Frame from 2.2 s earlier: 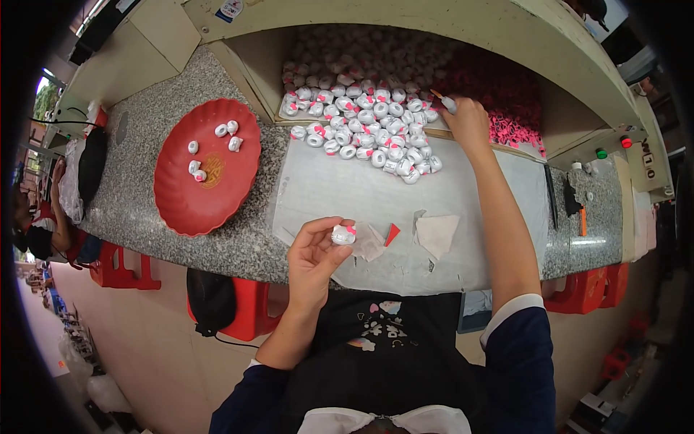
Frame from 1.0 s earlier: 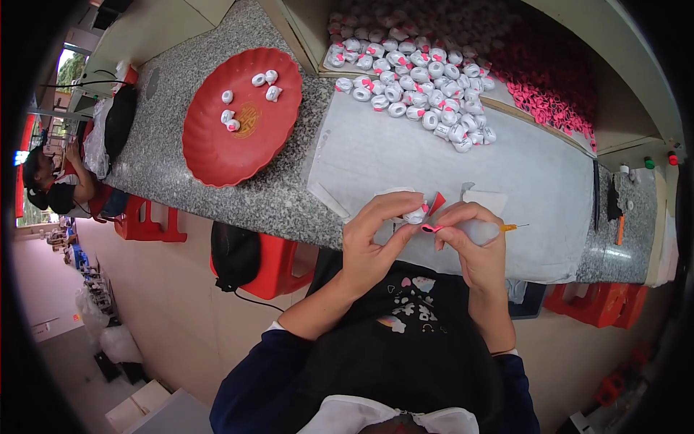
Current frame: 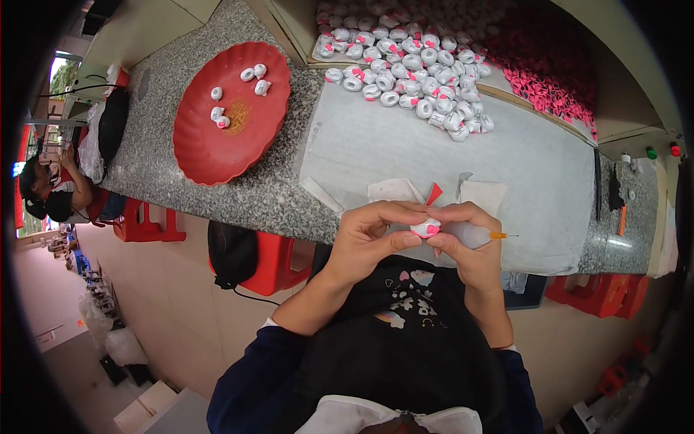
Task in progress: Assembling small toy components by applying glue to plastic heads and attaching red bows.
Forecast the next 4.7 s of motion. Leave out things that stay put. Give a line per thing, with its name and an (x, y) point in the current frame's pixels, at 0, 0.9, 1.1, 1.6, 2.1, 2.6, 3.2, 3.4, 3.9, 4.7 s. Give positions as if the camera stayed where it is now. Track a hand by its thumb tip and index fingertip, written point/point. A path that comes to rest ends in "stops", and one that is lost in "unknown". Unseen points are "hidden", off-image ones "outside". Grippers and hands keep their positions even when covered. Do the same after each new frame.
translucent glue bottle with orange nozzle: (470, 235) (458, 221) (483, 216) (507, 228) (537, 241) (492, 277) (494, 276) (492, 277) (486, 278) (550, 124)
white plastic toy head: (425, 228) (351, 176) (270, 111) (225, 78) stops
white plastic toy head: hidden hidden hidden (461, 131) (427, 203) (424, 209) (424, 211) (425, 212) (425, 215) (386, 188)
left hand: (412, 240)/(419, 217) (348, 183)/(340, 162) (299, 114)/(289, 93) (447, 137)/(458, 123) (426, 219)/(428, 183) (425, 228)/(424, 189) (425, 231)/(425, 191) (426, 231)/(427, 193) (428, 235)/(433, 201) (387, 208)/(377, 168)
right hand: (430, 236)/(432, 210) (425, 218)/(429, 185) (453, 213)/(461, 178) (500, 236)/(515, 196) (527, 248)/(546, 230) (456, 294)/(504, 269) (459, 290)/(507, 270) unknown

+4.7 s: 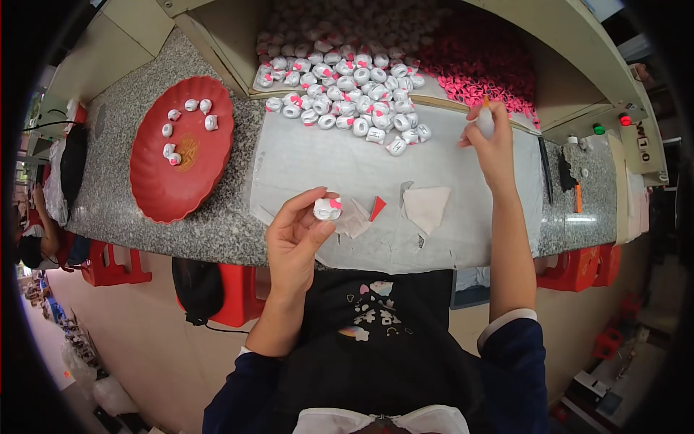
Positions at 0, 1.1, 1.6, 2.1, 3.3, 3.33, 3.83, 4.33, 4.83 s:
translucent glue bottle with orange nozzle: (486, 122) (421, 234) (410, 245) (413, 243) (433, 221) (436, 222) (461, 223) (443, 269) (433, 276)
white plastic toy head: (327, 208) (368, 227) (369, 235) (375, 244) (176, 188) stops
white plastic toy head: (396, 145) (396, 145) (396, 145) (396, 145) (396, 145) (396, 145) (378, 178) (355, 221) (361, 224)
left hand: (332, 227)/(318, 190) (364, 243)/(365, 216) (363, 250)/(365, 222) (368, 258)/(372, 235) (276, 159)/(269, 138) (305, 160)/(304, 137) (381, 191)/(381, 168) (357, 238)/(349, 205) (364, 241)/(354, 208)
right hand: (467, 125)/(470, 111) (384, 240)/(390, 232) (377, 256)/(381, 221) (378, 256)/(378, 229) (403, 230)/(410, 188) (408, 229)/(417, 184) (460, 231)/(469, 207) (421, 289)/(459, 258) (401, 298)/(448, 267)

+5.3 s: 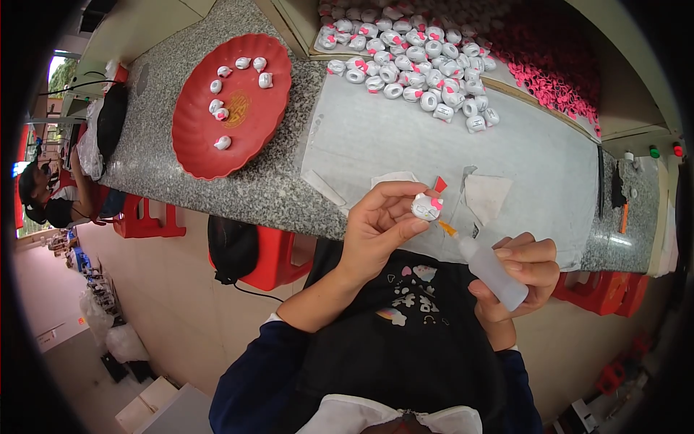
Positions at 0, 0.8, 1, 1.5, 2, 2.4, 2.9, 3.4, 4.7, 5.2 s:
translucent glue bottle with orange nozzle: (494, 273) (518, 231) (538, 155) (534, 104) (491, 224) (482, 220) (465, 229) (472, 227) (514, 223) (520, 219)
white plastic toy head: (427, 206) (404, 191) (370, 175) (386, 178) (419, 199) (428, 207) (429, 218) (437, 221) (244, 71) (244, 71)
white plastic toy head: hidden hidden hidden hidden hidden hidden hidden hidden (462, 104) (423, 182)
small pink-red bow: hidden hidden hidden hidden (446, 219) (431, 219) (432, 227) hidden hidden hidden
left hand: (424, 225)/(420, 187) (402, 211)/(398, 177) (374, 194)/(362, 160) (388, 196)/(377, 160) (416, 216)/(413, 184) (419, 224)/(425, 199) (419, 231)/(423, 205) (424, 234)/(431, 207) (446, 109)/(467, 105) (420, 195)/(422, 167)
right hand: (459, 291)/(512, 267) (510, 238)/(529, 223) (527, 160)/(532, 145) (532, 101)/(530, 89) (452, 225)/(463, 216) (442, 222)/(448, 217) (430, 234)/(441, 205) (436, 233)/(441, 208) (502, 234)/(513, 206) (515, 234)/(525, 208)

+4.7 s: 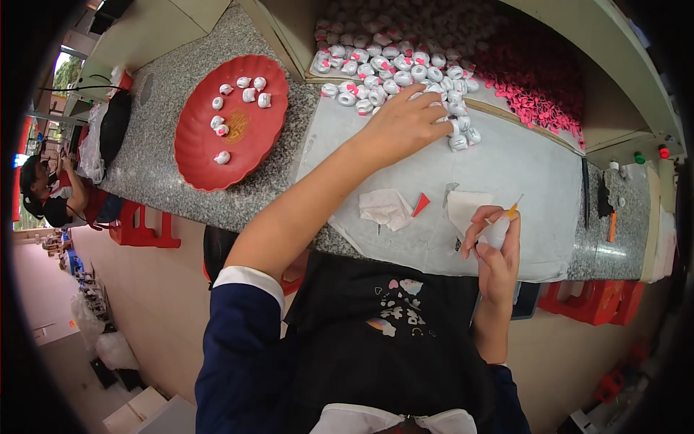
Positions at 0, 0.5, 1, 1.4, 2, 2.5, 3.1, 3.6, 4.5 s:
translucent glue bottle with orange nozzle: (494, 233) (499, 229) (472, 279) (464, 282) (466, 283) (460, 283) (525, 159) (531, 115) (462, 235)
white plastic toy head: (447, 125) (405, 194) (401, 216) (405, 217) (405, 219) (404, 220) (362, 189) (382, 194) (411, 220)
left hand: (432, 129)/(451, 125) (404, 208)/(406, 183) (405, 234)/(404, 202) (406, 236)/(407, 202) (407, 240)/(410, 205) (409, 241)/(414, 212) (365, 207)/(355, 172) (388, 216)/(382, 180) (405, 238)/(411, 214)
right hand: (483, 244)/(494, 218) (494, 243)/(504, 219) (448, 298)/(492, 271) (435, 299)/(481, 279) (437, 297)/(484, 280) (431, 299)/(478, 279) (515, 163)/(522, 150) (520, 112)/(527, 108) (426, 237)/(434, 234)

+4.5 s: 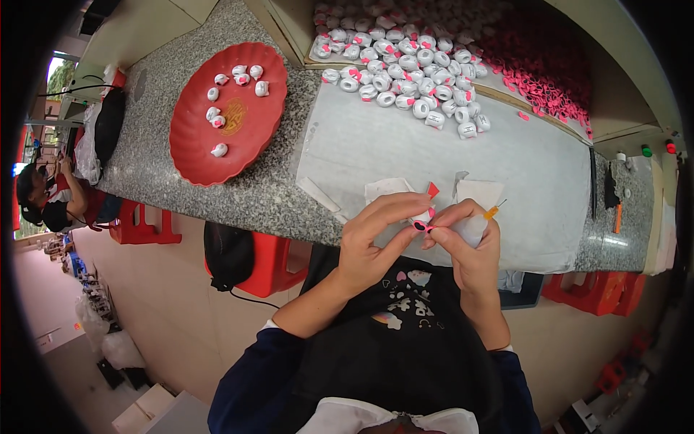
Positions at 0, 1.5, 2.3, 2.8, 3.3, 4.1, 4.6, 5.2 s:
translucent glue bottle with orange nozzle: (473, 228) (461, 240) (440, 216) (511, 223) (520, 226) (484, 277) (486, 280) (480, 278)
white plastic toy head: (422, 215) (426, 234) (392, 220) (299, 148) (221, 92) stops
white plastic toy head: (467, 130) (467, 130) (467, 130) (473, 130) (433, 189) (419, 214) (419, 215) (422, 220)
left hand: (412, 231)/(419, 207) (413, 243)/(421, 225) (383, 229)/(388, 209) (453, 148)/(474, 144) (422, 192)/(432, 175) (417, 231)/(420, 196) (416, 232)/(418, 196) (422, 238)/(430, 206)
right hand: (436, 230)/(443, 227) (428, 247)/(432, 223) (405, 229)/(406, 210) (499, 234)/(514, 195) (511, 237)/(518, 214) (451, 299)/(501, 271) (457, 299)/(503, 275) (450, 295)/(497, 274)

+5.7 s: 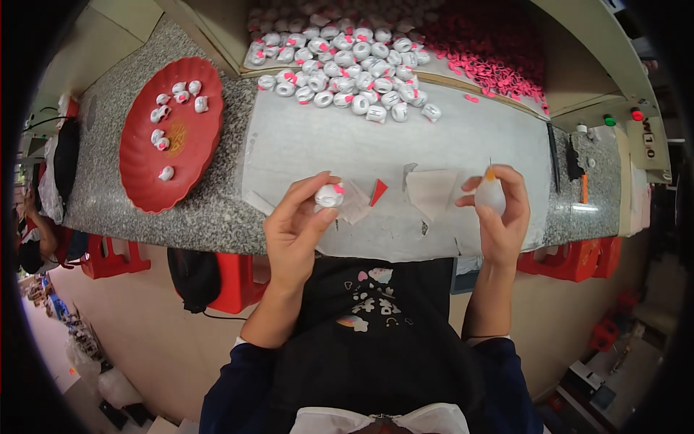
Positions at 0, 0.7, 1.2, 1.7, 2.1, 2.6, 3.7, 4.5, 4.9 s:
translucent glue bottle with orange nozzle: (490, 196) (507, 158) (429, 231) (419, 223) (415, 235) (422, 233) (479, 221) (487, 230) (445, 267)
white plastic toy head: (330, 195) (343, 196) (352, 214) (359, 225) (369, 239) (374, 235) (184, 113) stops
white plastic toy head: (432, 112) (432, 112) (432, 112) (432, 112) (432, 112) (432, 112) hidden (369, 207) (367, 208)
small pink-red bow: (472, 99) (485, 143) (374, 232) (370, 230) hidden hidden hidden hidden hidden
left hand: (334, 214)/(325, 177) (349, 212)/(341, 173) (358, 226)/(354, 197) (366, 237)/(367, 207) (365, 250)/(373, 219) (369, 242)/(375, 212) (430, 116)/(448, 108) (366, 217)/(367, 193) (365, 226)/(360, 190)
right hand: (484, 204)/(503, 184) (484, 148)/(485, 146) (382, 238)/(395, 227) (376, 233)/(392, 218) (374, 247)/(380, 217) (383, 240)/(385, 215) (477, 227)/(480, 198) (477, 240)/(498, 216) (418, 291)/(465, 257)

